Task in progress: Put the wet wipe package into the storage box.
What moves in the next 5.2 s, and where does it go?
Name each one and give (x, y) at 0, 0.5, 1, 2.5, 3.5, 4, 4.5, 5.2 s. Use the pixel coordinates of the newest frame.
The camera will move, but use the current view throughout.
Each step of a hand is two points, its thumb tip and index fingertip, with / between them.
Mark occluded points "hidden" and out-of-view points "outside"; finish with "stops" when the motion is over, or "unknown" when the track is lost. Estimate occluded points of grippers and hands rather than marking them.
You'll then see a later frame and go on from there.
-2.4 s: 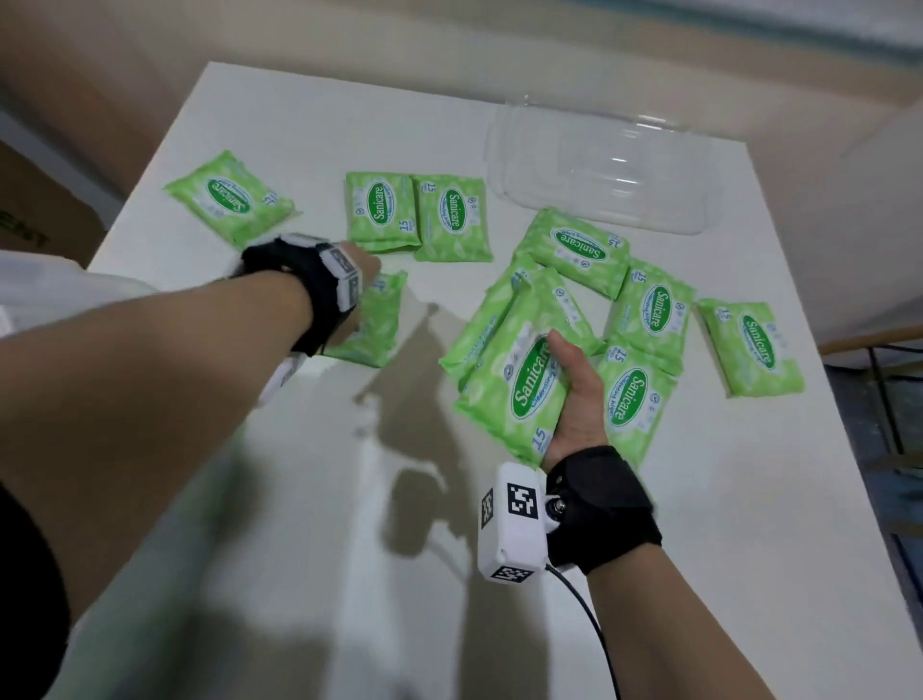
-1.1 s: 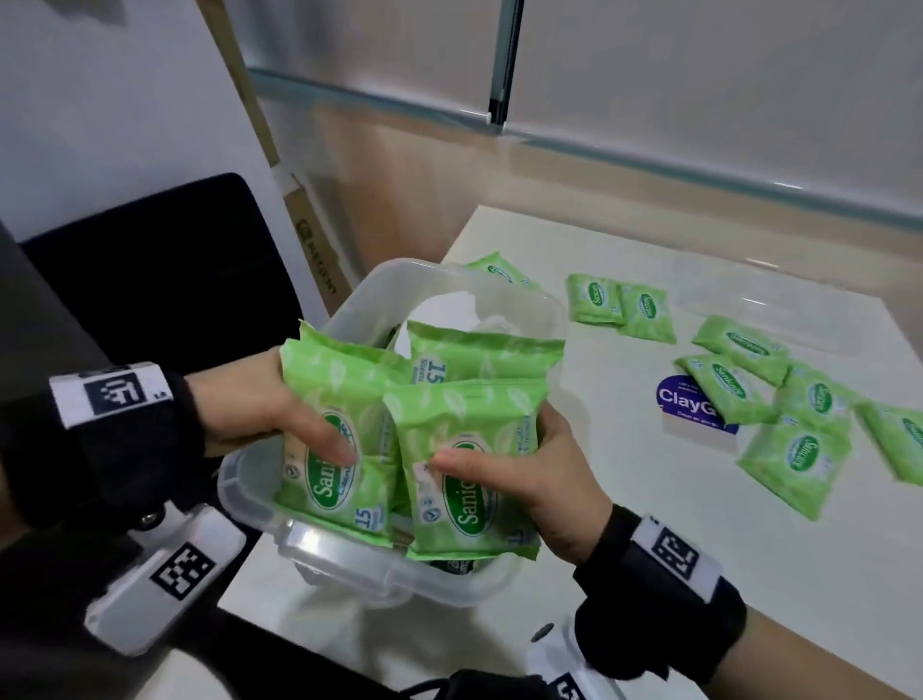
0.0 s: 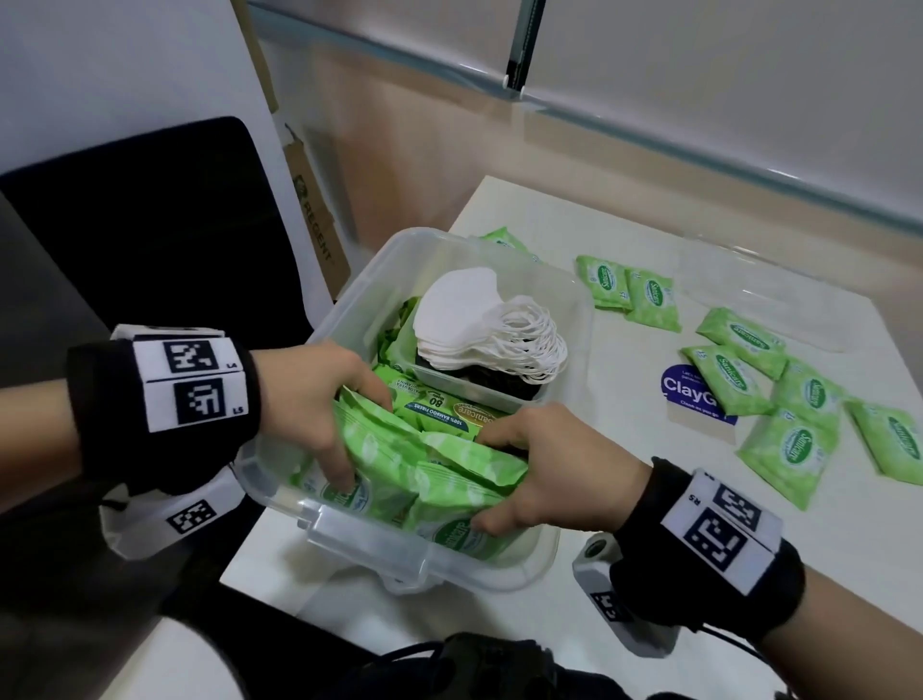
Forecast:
stack of green wet wipe packs: (461, 495) (438, 500) (458, 516) (456, 536) (462, 546) (461, 539) (466, 541) (456, 531)
stack of green wet wipe packs: (363, 462) (373, 481) (382, 497) (383, 509) (380, 529) (365, 513) (384, 509) (382, 505)
right hand: (465, 518)/(491, 480) (447, 522)/(464, 498) (438, 493)/(473, 507) (424, 527)/(407, 499) (412, 544)/(433, 524) (422, 539)/(478, 526) (452, 541)/(490, 521) (462, 539)/(480, 531)

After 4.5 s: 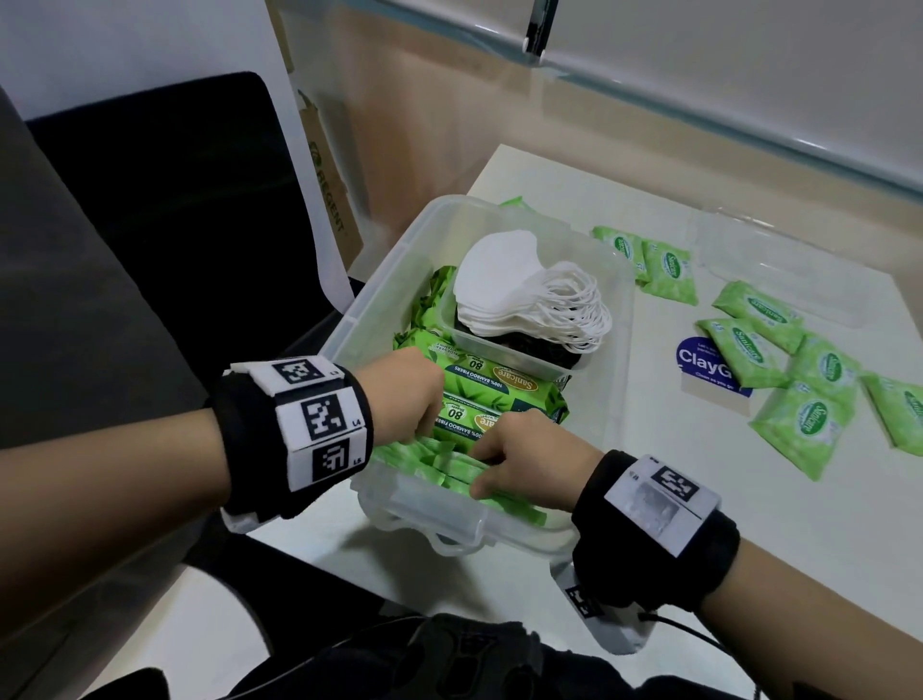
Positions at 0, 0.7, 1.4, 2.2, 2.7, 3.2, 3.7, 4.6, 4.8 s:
stack of green wet wipe packs: (487, 488) (476, 481) (476, 478) (469, 479) (471, 479) (485, 482) (490, 494) stops
green Sanicare wipe pack: (803, 424) (803, 424) (803, 424) (803, 424) (803, 424) (803, 424) (803, 424) (817, 415) (870, 373)
left hand: (410, 422)/(427, 425) (366, 404)/(374, 433) (382, 437)/(388, 439) (391, 433)/(387, 434) (381, 416)/(375, 426) (497, 411)/(475, 412) (773, 332)/(768, 331) (734, 354)/(760, 343) (730, 355)/(732, 339)
right hand: (472, 490)/(512, 469) (481, 490)/(500, 481) (480, 498)/(507, 466) (476, 495)/(504, 471) (503, 483)/(517, 481) (490, 486)/(500, 471) (789, 374)/(784, 384) (814, 400)/(819, 404) (855, 350)/(861, 360)

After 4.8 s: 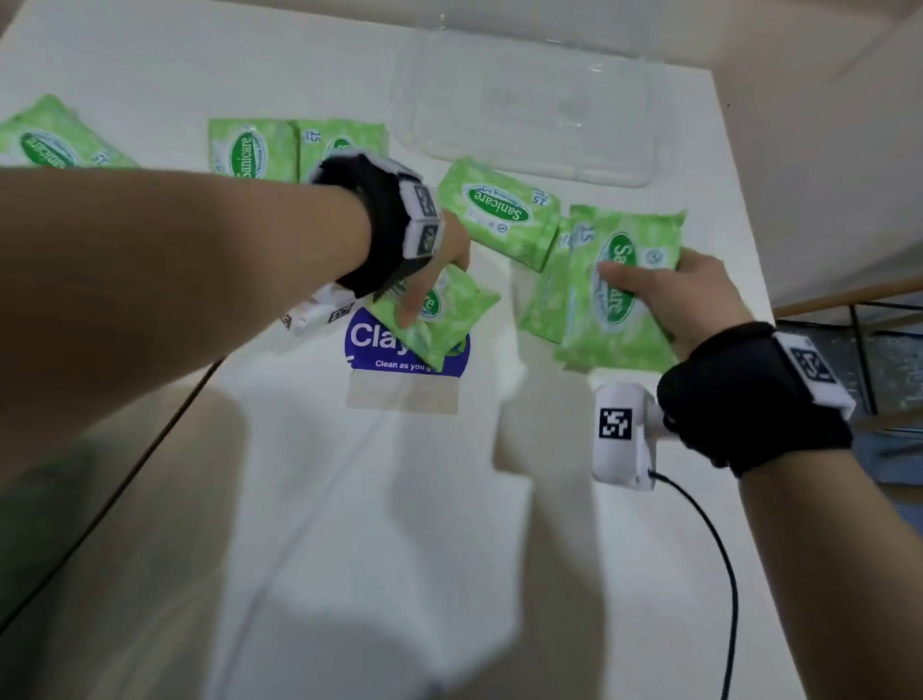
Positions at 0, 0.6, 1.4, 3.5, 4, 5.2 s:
green Sanicare wipe pack: (620, 290) (586, 279) (515, 452) outside outside outside
green Sanicare wipe pack: (433, 307) (498, 241) (256, 348) outside outside outside
green Sanicare wipe pack: (499, 211) (537, 213) (310, 263) outside outside outside
green Sanicare wipe pack: (555, 286) (539, 305) (465, 392) hidden hidden hidden
left hand: (416, 320)/(445, 274) (488, 286)/(522, 201) (328, 351)/(293, 257) outside outside outside
right hand: (584, 268)/(613, 267) (551, 270)/(615, 248) (544, 372)/(492, 331) outside outside outside

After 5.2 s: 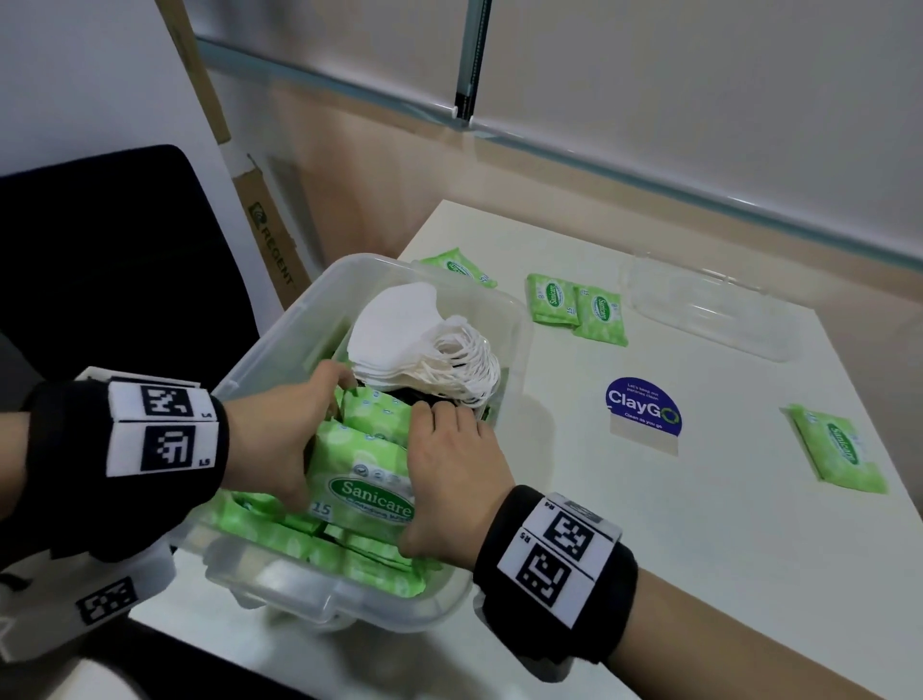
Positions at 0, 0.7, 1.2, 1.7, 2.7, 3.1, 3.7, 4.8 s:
green Sanicare wipe pack: (363, 483) (358, 480) (366, 468) hidden hidden hidden (452, 481) (452, 481)
green Sanicare wipe pack: (378, 400) (376, 399) (372, 401) hidden hidden hidden (549, 393) (549, 393)
green Sanicare wipe pack: (838, 447) (838, 447) (838, 447) (838, 447) (838, 447) (838, 447) hidden (734, 365)
left hand: (310, 511)/(351, 384) (321, 517)/(325, 428) (330, 495)/(328, 437) unknown
right hand: (405, 519)/(414, 410) (381, 518)/(392, 413) (374, 521)/(399, 421) unknown

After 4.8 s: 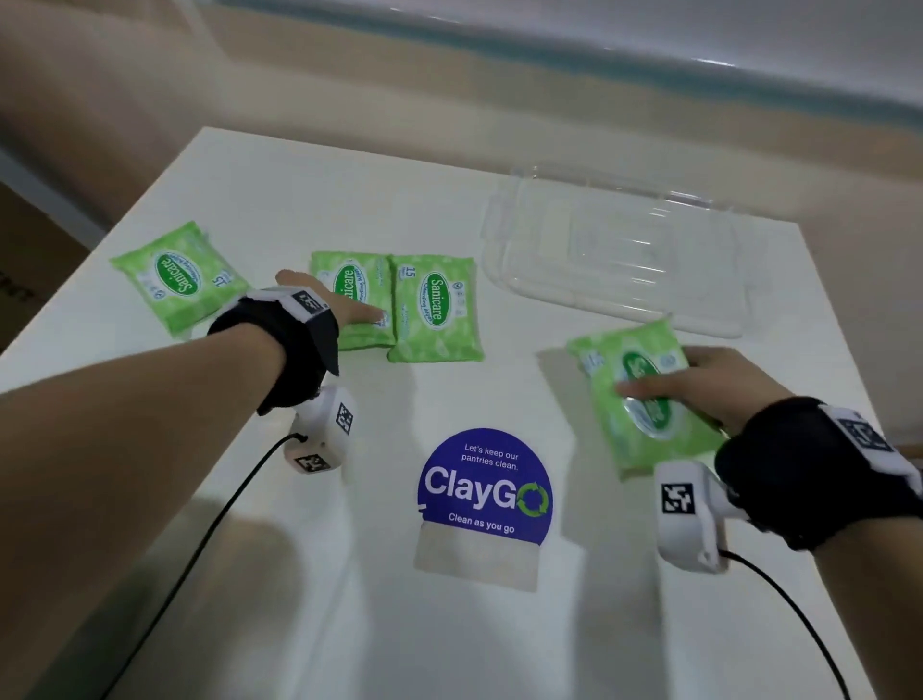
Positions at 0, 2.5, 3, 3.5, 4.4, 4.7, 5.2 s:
green Sanicare wipe pack: (645, 394) (378, 407) (423, 395) (146, 621) hidden hidden hidden
green Sanicare wipe pack: (436, 306) (381, 375) (430, 367) (237, 561) hidden hidden hidden
green Sanicare wipe pack: (352, 296) hidden hidden hidden hidden hidden outside
green Sanicare wipe pack: (180, 276) hidden hidden hidden hidden hidden outside
right hand: (610, 390)/(624, 380) (341, 409)/(377, 377) (379, 401)/(408, 372) outside/(194, 444) unknown

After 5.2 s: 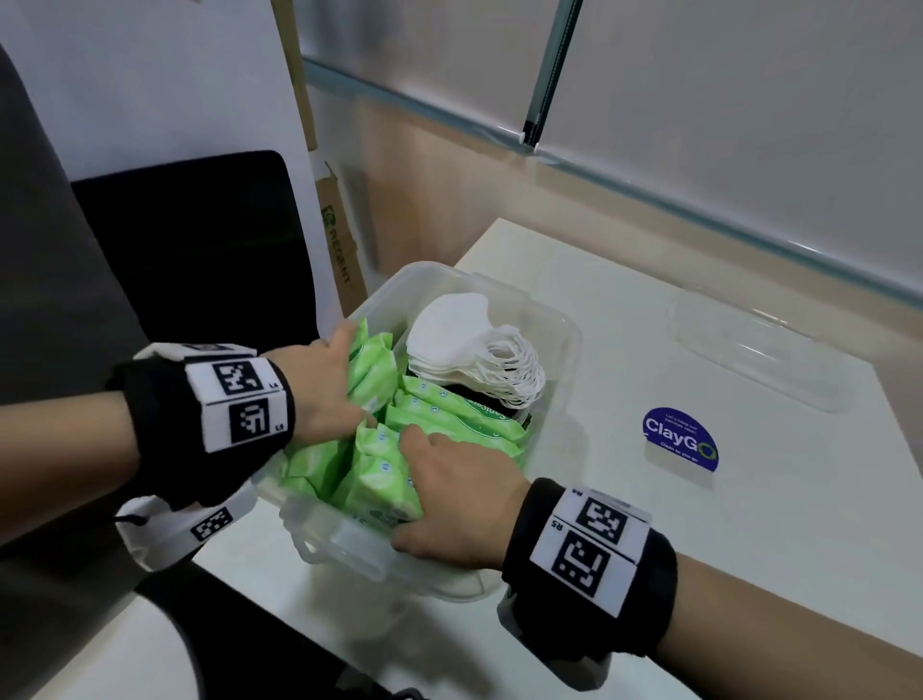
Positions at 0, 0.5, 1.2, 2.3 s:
green Sanicare wipe pack: (384, 476) (390, 477) (384, 489) (391, 500)
green Sanicare wipe pack: (385, 447) (395, 450) (391, 447) (403, 452)
green Sanicare wipe pack: (353, 397) (362, 401) (350, 429) (348, 431)
green Sanicare wipe pack: (320, 440) (322, 449) (305, 446) (296, 441)
left hand: (377, 416)/(354, 320) (395, 393)/(364, 341) (390, 374)/(413, 351) (396, 379)/(408, 351)
right hand: (383, 519)/(400, 443) (353, 496)/(406, 446) (361, 451)/(411, 417) (391, 542)/(428, 379)

